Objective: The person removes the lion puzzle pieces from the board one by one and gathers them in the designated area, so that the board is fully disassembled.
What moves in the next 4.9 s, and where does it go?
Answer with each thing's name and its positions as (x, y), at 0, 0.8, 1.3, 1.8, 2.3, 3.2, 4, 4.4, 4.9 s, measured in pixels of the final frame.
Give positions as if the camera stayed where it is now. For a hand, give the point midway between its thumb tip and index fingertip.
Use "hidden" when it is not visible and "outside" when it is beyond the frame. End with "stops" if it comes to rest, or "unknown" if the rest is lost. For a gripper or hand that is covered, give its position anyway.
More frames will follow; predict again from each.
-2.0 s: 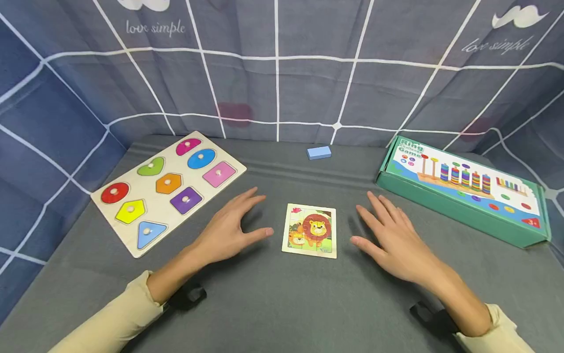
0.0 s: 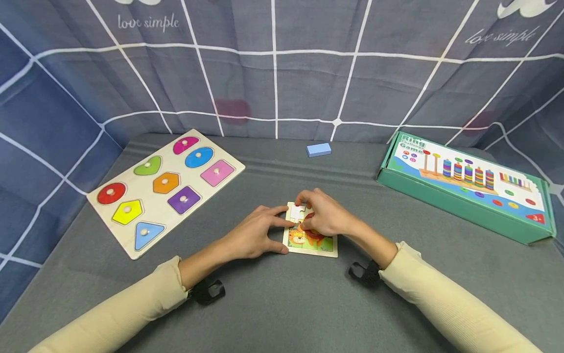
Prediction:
cream jigsaw piece with pink bird: (295, 212) (296, 212) (300, 209) (316, 212) (342, 213) (356, 217) stops
right hand: (296, 217) (296, 212) (299, 209) (316, 212) (343, 214) (357, 218) (350, 214) (324, 214) (308, 215)

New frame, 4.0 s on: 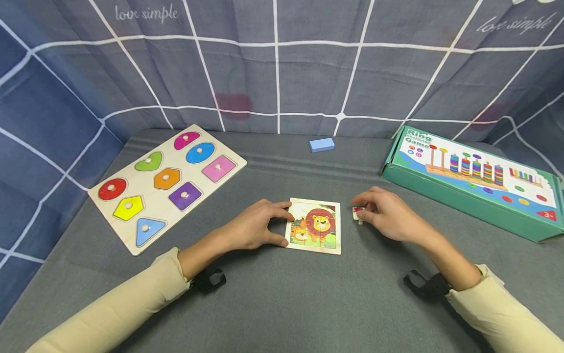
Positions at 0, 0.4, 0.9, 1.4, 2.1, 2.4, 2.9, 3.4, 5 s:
cream jigsaw piece with red mane top: (316, 210) (316, 210) (316, 210) (316, 210) (313, 210) (313, 210) (314, 209) (315, 208) (335, 212)
right hand: (354, 211) (327, 211) (311, 212) (304, 216) (305, 215) (308, 214) (309, 211) (309, 210) (332, 218)

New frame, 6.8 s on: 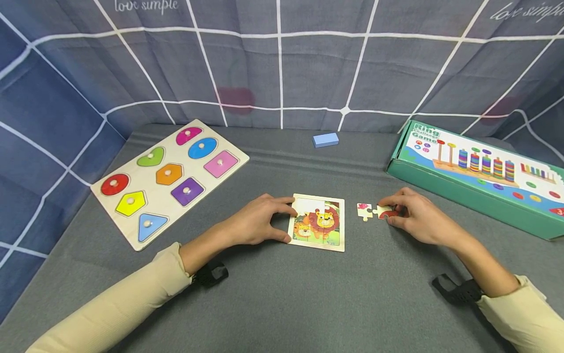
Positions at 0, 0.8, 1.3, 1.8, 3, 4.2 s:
jigsaw corner piece with tree and mane: (332, 209) (332, 209) (332, 209) (333, 209) (333, 208) (365, 212)
right hand: (383, 213) (354, 210) (326, 218) (327, 218) (327, 216) (362, 215)

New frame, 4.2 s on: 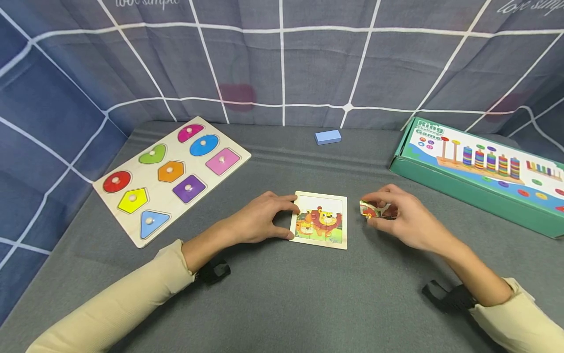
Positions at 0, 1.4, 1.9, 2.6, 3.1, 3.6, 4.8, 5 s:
jigsaw corner piece with tree and mane: (368, 210) (412, 214) stops
right hand: (364, 213) (413, 215) (411, 215) (406, 212) (351, 216) (309, 216) stops

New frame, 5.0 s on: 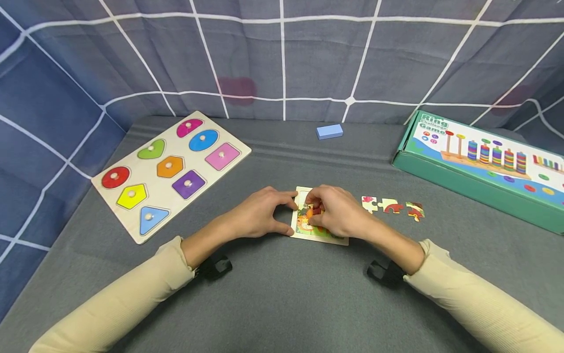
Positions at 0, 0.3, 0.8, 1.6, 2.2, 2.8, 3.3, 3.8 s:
jigsaw piece with orange cub head and foliage: (306, 212) (306, 212) (306, 211) (307, 212) (314, 212) (335, 215) (358, 219) (369, 224)
right hand: (307, 215) (306, 214) (304, 214) (305, 214) (313, 212) (333, 217) (358, 222) (370, 226)

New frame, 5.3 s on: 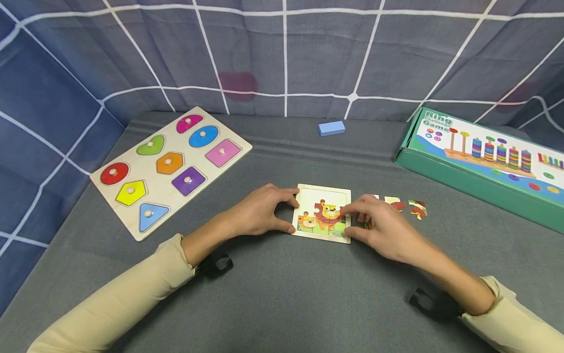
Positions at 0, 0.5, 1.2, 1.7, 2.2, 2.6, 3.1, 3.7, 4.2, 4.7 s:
jigsaw piece with lion face and mane: (323, 212) (323, 212) (325, 212) (324, 210) (323, 210) (326, 210) (334, 217) (350, 221) (372, 227) (390, 229)
right hand: (341, 225) (318, 219) (317, 214) (317, 212) (317, 210) (322, 211) (330, 218) (346, 223) (369, 228) (387, 230)

